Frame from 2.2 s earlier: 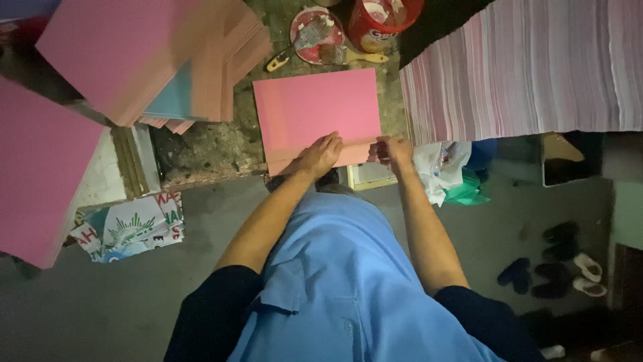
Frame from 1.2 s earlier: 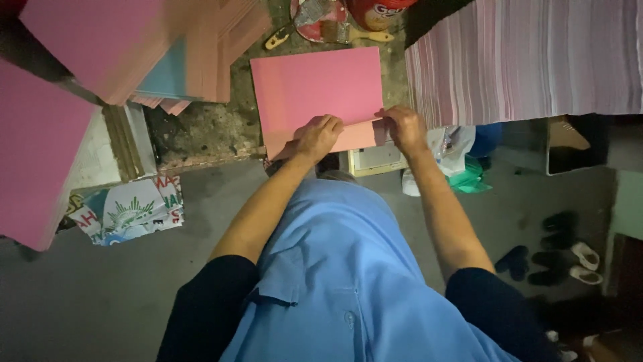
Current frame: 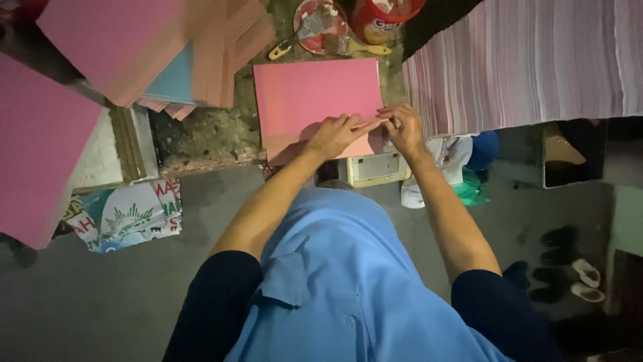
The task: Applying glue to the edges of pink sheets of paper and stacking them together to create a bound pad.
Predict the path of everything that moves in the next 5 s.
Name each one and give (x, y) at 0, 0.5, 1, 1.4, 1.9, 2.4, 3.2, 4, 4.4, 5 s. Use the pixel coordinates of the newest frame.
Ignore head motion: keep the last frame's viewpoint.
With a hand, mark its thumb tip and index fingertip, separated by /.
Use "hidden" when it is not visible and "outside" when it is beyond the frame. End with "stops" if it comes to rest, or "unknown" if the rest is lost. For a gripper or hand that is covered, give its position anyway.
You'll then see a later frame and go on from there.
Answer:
pink paper stack with peach edges: (318, 102) (318, 100) (318, 96) (318, 94) (318, 92) (317, 92) (324, 90) (332, 132) (311, 116) outside
left hand: (353, 133)/(370, 125) (362, 122)/(380, 115) (336, 132)/(353, 123) (315, 136)/(330, 127) (290, 140)/(301, 134) (262, 146)/(268, 137) (299, 128)/(303, 125) (284, 154)/(284, 163) (268, 160)/(243, 140) (80, 51)/(48, 41)
right hand: (378, 116)/(379, 116) (377, 111)/(379, 112) (376, 116)/(377, 114) (376, 117)/(377, 112) (376, 116)/(380, 110) (375, 115)/(380, 107) (381, 120)/(392, 105) (379, 142)/(377, 128) (364, 110)/(362, 96) outside

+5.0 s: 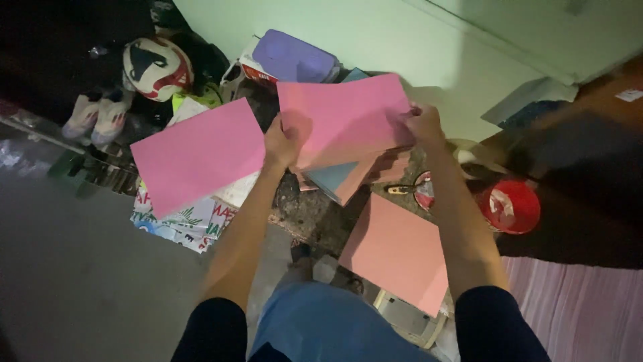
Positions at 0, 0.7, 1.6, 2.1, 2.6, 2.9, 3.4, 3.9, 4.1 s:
pink paper stack with peach edges: (347, 121) (342, 120) (327, 123) (338, 124) stops
plain pink paper stack: (199, 157) (199, 157) (199, 157) (199, 157) (196, 149) (184, 151) (206, 194) (247, 219) (314, 220)
left hand: (295, 130)/(282, 115) (322, 157)/(282, 125) (303, 161)/(288, 137) (179, 209)/(168, 192) (159, 202)/(162, 197) (131, 190)/(100, 187) (155, 244)/(148, 217) (182, 251)/(179, 226) (260, 222)/(249, 201)
right hand: (397, 116)/(404, 106) (395, 130)/(409, 111) (357, 104)/(361, 81) (237, 171)/(223, 157) (224, 184)/(205, 168) (218, 171)/(205, 168) (263, 197)/(254, 188) (289, 208)/(293, 202) (363, 232)/(366, 229)

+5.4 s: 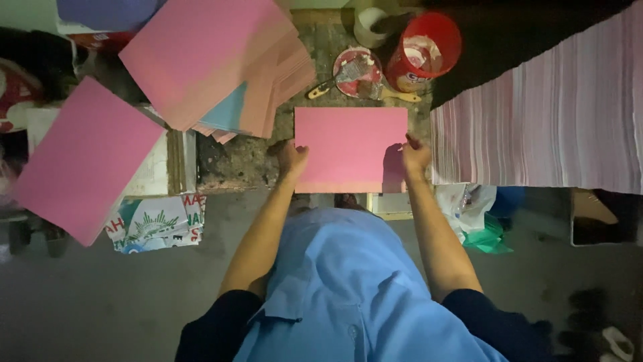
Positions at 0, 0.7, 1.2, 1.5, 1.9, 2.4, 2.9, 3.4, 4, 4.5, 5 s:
yellow-handled glue brush: (391, 94) (391, 94) (391, 94) (391, 94) (391, 94) (386, 91) (375, 76) (349, 67) (369, 85) (381, 77) (368, 88)
left hand: (308, 147)/(299, 143) (308, 144)/(298, 139) (299, 154)/(294, 158) (300, 157)/(288, 154) (303, 165)/(324, 144) (319, 162)/(325, 142) (324, 90)/(320, 82) (321, 86)/(319, 89) (331, 99)/(328, 97) (327, 91)/(329, 94) (339, 84)/(339, 89)
right hand: (405, 144)/(407, 134) (405, 141)/(409, 133) (418, 150)/(416, 143) (411, 147)/(412, 140) (384, 120)/(385, 111) (403, 100)/(403, 96) (387, 94)/(388, 90) (360, 68)/(360, 76) (383, 100)/(377, 100) (379, 88)/(380, 82) (369, 103)/(368, 103)

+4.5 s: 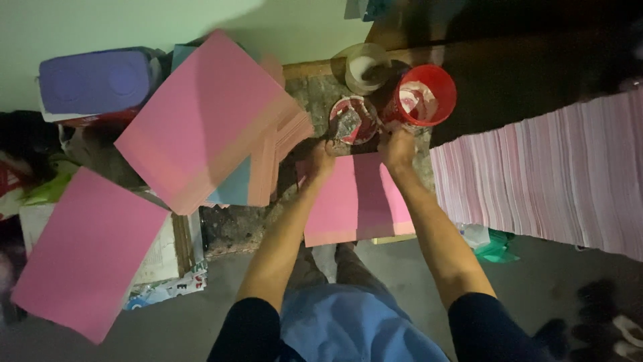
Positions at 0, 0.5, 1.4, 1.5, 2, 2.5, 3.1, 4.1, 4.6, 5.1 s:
yellow-handled glue brush: (382, 128) (370, 137) (367, 135) (374, 127) (355, 109) (364, 113) (369, 130) (373, 117) (372, 123) (353, 100)
left hand: (329, 143)/(331, 144) (342, 139)/(342, 143) (334, 141)/(328, 144) (333, 138)/(329, 146) (335, 141)/(329, 146) (329, 140)/(325, 144) (330, 139)/(325, 143) (330, 142)/(327, 148) (331, 145)/(325, 146) (336, 149)/(329, 144)
right hand: (381, 138)/(382, 132) (373, 153)/(371, 151) (383, 132)/(379, 140) (373, 135)/(378, 137) (368, 120)/(367, 125) (377, 118)/(376, 124) (379, 137)/(377, 142) (375, 135)/(376, 131) (376, 130)/(372, 115) (363, 110)/(362, 115)

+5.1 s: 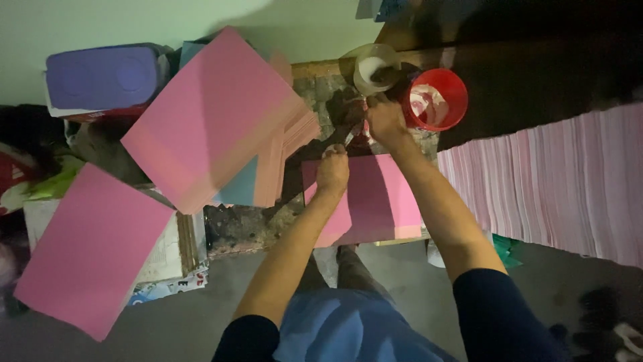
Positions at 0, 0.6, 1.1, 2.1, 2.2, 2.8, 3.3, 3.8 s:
yellow-handled glue brush: (362, 106) (371, 121) (373, 114) (375, 129) (377, 125) (374, 139) (389, 126) (382, 135)
scraper with yellow and black handle: (348, 141) (344, 140) (338, 122) (345, 120) (345, 120) (344, 122) (348, 117) (348, 116)
left hand: (343, 154)/(335, 148) (340, 153)/(335, 152) (334, 132)/(324, 142) (337, 126)/(335, 136) (337, 120)/(335, 129) (336, 120)/(334, 130) (341, 126)/(338, 131) (338, 126)/(334, 132)
right hand: (372, 116)/(371, 121) (384, 134)/(382, 138) (375, 131)/(369, 120) (384, 145)/(382, 136) (388, 143)/(384, 133) (383, 141)/(381, 146) (393, 128)/(397, 119) (385, 150)/(387, 148)

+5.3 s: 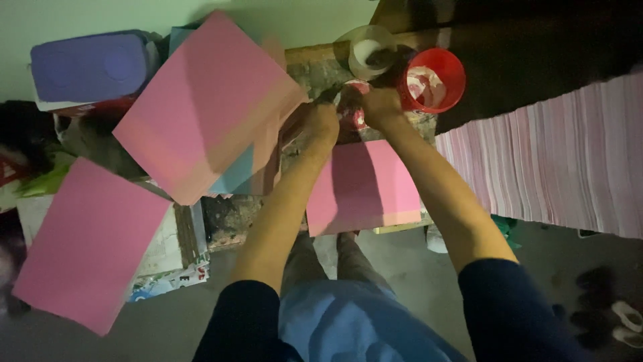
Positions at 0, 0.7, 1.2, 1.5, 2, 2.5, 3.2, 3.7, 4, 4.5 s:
yellow-handled glue brush: (356, 101) (357, 107) (364, 113) (375, 120) (367, 109) (344, 92) (360, 101) (355, 88) (360, 113) (358, 103)
scraper with yellow and black handle: (337, 103) (336, 102) (343, 114) (345, 113) (343, 114) (340, 111) (338, 116) (336, 113) (335, 119) (335, 120)
left hand: (334, 111)/(331, 116) (329, 113)/(330, 123) (338, 127)/(336, 135) (342, 123)/(339, 131) (336, 127)/(334, 132) (334, 125)/(334, 134) (331, 133)/(330, 140) (334, 127)/(331, 138) (334, 125)/(331, 134) (331, 123)/(330, 126)
right hand: (369, 105)/(373, 111) (371, 115)/(371, 114) (377, 120)/(377, 123) (390, 129)/(391, 134) (376, 119)/(376, 120) (364, 92)/(356, 82) (374, 103)/(372, 109) (373, 100)/(373, 108) (377, 126)/(374, 120) (379, 112)/(378, 122)

